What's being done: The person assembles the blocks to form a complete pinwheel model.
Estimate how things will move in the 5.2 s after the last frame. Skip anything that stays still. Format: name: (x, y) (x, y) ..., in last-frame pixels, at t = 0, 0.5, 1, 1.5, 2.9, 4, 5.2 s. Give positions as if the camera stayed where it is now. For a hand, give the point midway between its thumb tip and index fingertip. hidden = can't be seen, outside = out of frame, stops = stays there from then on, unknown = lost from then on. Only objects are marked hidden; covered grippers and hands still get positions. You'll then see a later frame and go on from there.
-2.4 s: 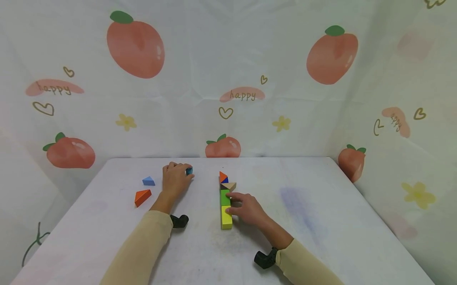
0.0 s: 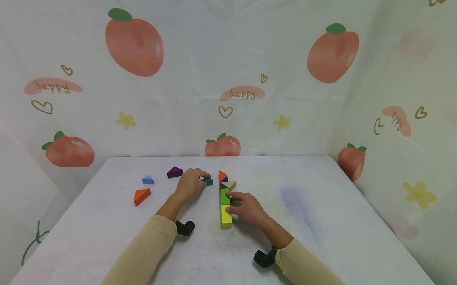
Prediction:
small teal triangular block: (208, 181) (209, 180) (211, 180) (214, 180) stops
left hand: (206, 181) (206, 179) (209, 179) (212, 180) (213, 178) (212, 178) (195, 168)

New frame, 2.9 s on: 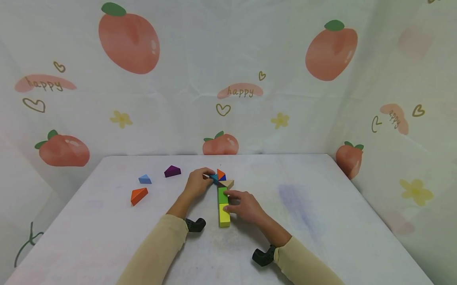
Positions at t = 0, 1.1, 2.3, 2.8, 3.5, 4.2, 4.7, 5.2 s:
purple triangular block: (172, 171) (172, 171) (172, 171) (172, 171) (173, 171) (173, 173) (177, 173) (184, 175)
left hand: (211, 177) (210, 176) (192, 167) (183, 169) (172, 171) (172, 173) (176, 174) (183, 175)

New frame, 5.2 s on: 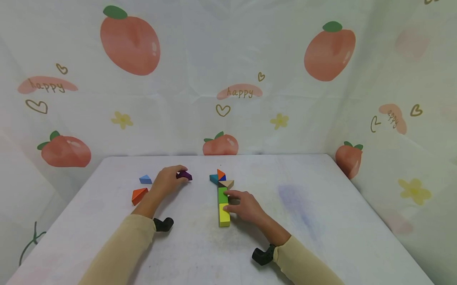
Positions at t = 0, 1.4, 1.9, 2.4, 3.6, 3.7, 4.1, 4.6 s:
purple triangular block: (184, 175) (200, 179) (204, 181) (206, 182) (209, 180) stops
left hand: (184, 175) (201, 179) (205, 180) (205, 180) (208, 179) stops

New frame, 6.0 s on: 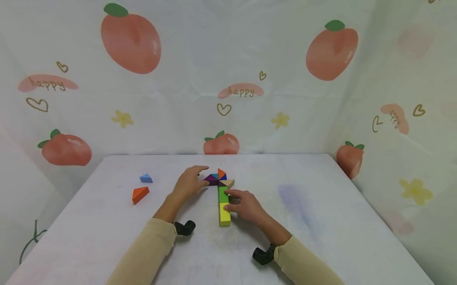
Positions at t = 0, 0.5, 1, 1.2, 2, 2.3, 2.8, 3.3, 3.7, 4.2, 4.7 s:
small light blue triangular block: (146, 178) (146, 178) (146, 178) (146, 178) (146, 178) (150, 179) (151, 179) (153, 178) (158, 176) (169, 176) (183, 177)
left hand: (205, 176) (191, 170) (174, 168) (166, 170) (154, 180) (152, 180) (148, 178) (150, 178) (155, 177) (166, 176) (182, 178)

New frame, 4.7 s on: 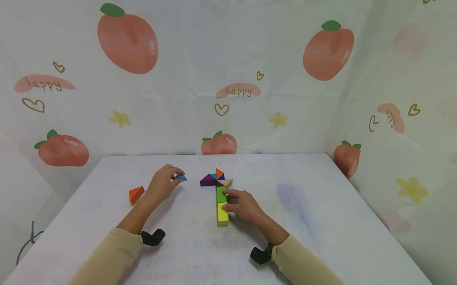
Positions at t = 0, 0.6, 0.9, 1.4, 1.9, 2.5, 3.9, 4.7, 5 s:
small light blue triangular block: (181, 177) (194, 186) (199, 190) (206, 189) (209, 189) (211, 188) stops
left hand: (179, 178) (193, 187) (198, 190) (205, 189) (206, 191) (208, 191) (208, 188) (200, 180) (193, 177)

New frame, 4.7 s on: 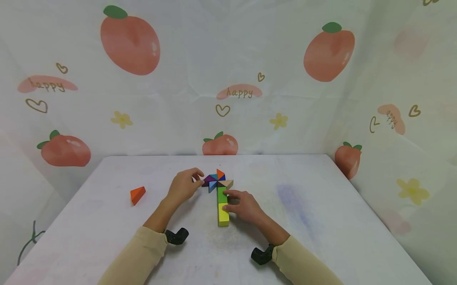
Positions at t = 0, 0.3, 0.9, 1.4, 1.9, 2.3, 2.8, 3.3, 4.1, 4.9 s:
large orange triangular block: (137, 195) (137, 195) (137, 195) (137, 195) (137, 195) (137, 195) (137, 193) (137, 194) (142, 194) (159, 187)
left hand: (201, 180) (194, 177) (173, 173) (161, 174) (149, 180) (141, 187) (135, 196) (135, 197) (139, 197) (157, 187)

